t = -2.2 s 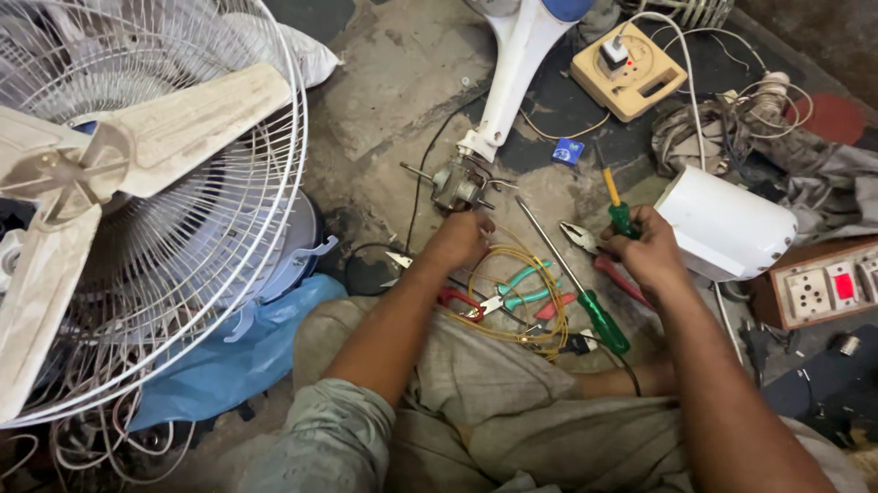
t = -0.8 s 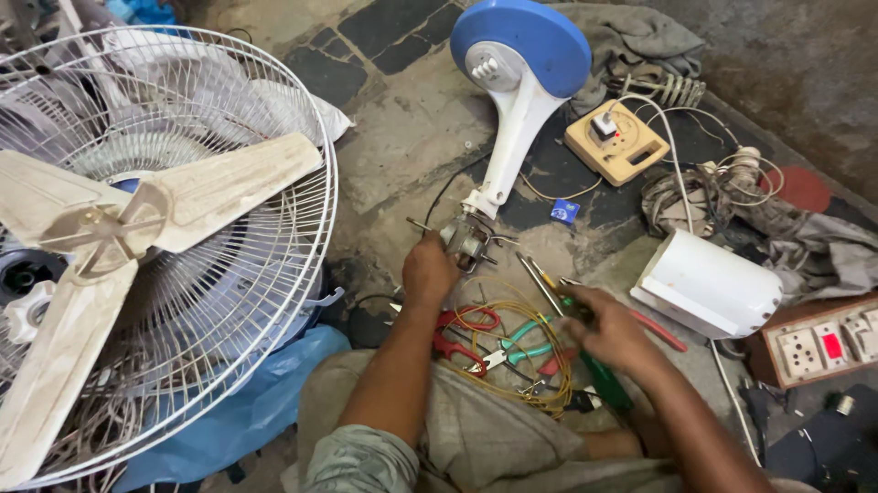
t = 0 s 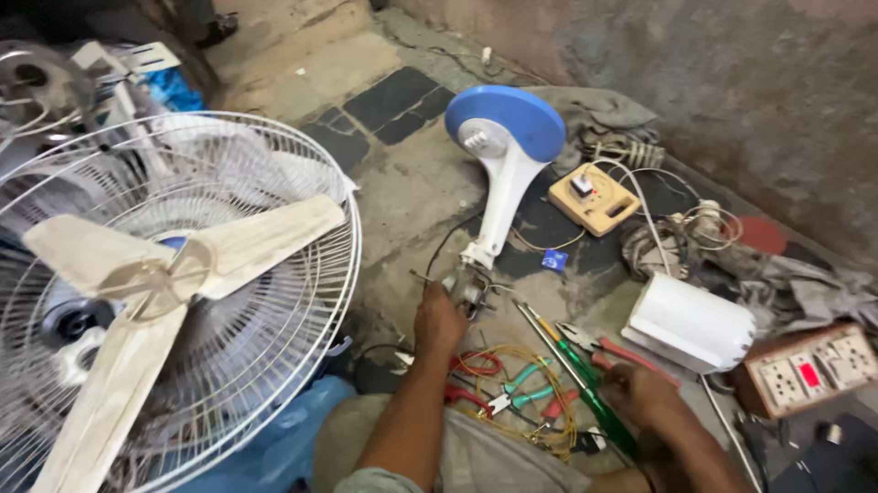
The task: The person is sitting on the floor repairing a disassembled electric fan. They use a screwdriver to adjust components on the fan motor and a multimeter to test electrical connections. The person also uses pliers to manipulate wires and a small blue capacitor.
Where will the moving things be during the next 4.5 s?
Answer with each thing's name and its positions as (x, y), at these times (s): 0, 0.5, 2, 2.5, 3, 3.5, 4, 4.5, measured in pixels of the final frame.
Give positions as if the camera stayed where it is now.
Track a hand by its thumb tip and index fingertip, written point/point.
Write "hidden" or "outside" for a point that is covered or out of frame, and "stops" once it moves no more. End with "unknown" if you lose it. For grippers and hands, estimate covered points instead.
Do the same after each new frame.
long green-handled screwdriver: (580, 385) (580, 385) (603, 338) (607, 337) (602, 341) (594, 339) (593, 331) (584, 333)
blue and white fan stand with motor: (505, 192) (504, 190) (508, 186) (497, 178) (503, 201) (473, 172) (500, 180) (500, 181)
left hand: (462, 308)/(445, 293) (475, 313)/(445, 270) (493, 300)/(455, 267) (464, 254)/(412, 239) (498, 312)/(454, 279) (478, 294)/(435, 273) (488, 298)/(453, 274) (444, 278)/(424, 259)
right hand: (604, 385)/(603, 370) (597, 414)/(606, 400) (601, 364)/(627, 365) (594, 362)/(636, 377) (593, 366)/(607, 354) (597, 359)/(625, 366) (600, 362)/(627, 363) (607, 373)/(612, 351)

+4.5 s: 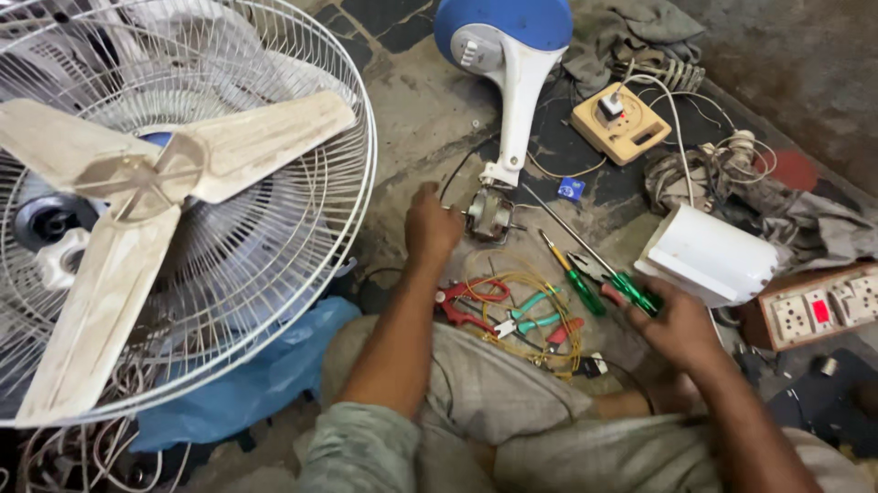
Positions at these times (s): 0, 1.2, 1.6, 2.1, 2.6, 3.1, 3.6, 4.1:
long green-handled screwdriver: (602, 264) (609, 253) (591, 268) (596, 266) (630, 256) (644, 255) (623, 261) (611, 264)
red-handled combination pliers: (608, 285) hidden (606, 298) (715, 318) (743, 296) (753, 305) (740, 301) (722, 298)
blue and white fan stand with motor: (519, 101) (507, 125) (507, 125) (507, 125) (507, 125) (505, 127) (502, 131) (497, 125)
left hand: (455, 206)/(434, 185) (591, 267)/(587, 252) (568, 284)/(584, 261) (569, 275)/(597, 253) (476, 228)/(462, 210) (456, 216)/(443, 213) (454, 219)/(452, 219) (461, 218)/(447, 213)
right hand: (621, 305)/(627, 284) (600, 320)/(612, 280) (600, 303)/(617, 300) (726, 277)/(708, 281) (739, 270)/(743, 260) (756, 283)/(757, 277) (734, 278)/(734, 278) (718, 270)/(717, 271)

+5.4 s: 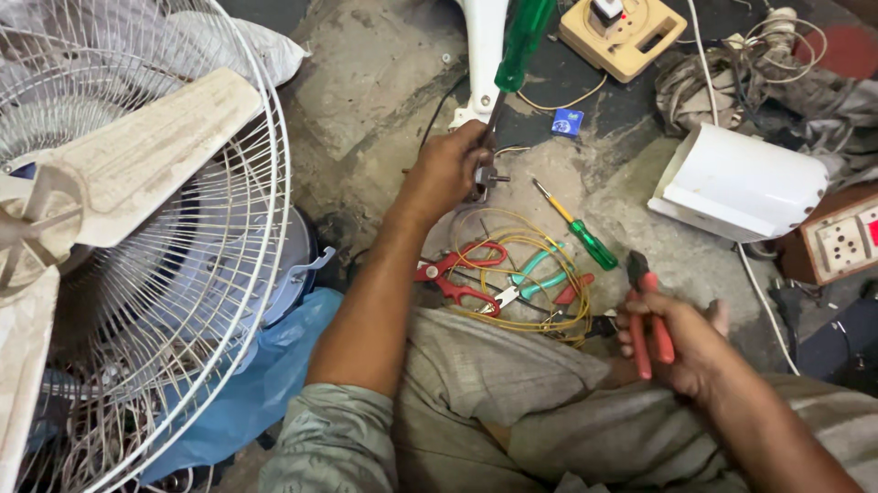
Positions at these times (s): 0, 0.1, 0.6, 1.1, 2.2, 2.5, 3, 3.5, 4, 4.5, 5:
red-handled combination pliers: (645, 304) (642, 282) (624, 262) (621, 261) (621, 259) (622, 259) (621, 257) (621, 259) (693, 198) (819, 26) (676, 223)
right hand: (635, 304)/(626, 304) (627, 293)/(620, 294) (611, 287)/(615, 267) (609, 286)/(615, 265) (610, 288)/(619, 262) (609, 288)/(617, 261) (609, 286)/(615, 258) (609, 288)/(617, 260) (668, 225)/(672, 191) (759, 88)/(784, 5) (660, 266)/(684, 214)

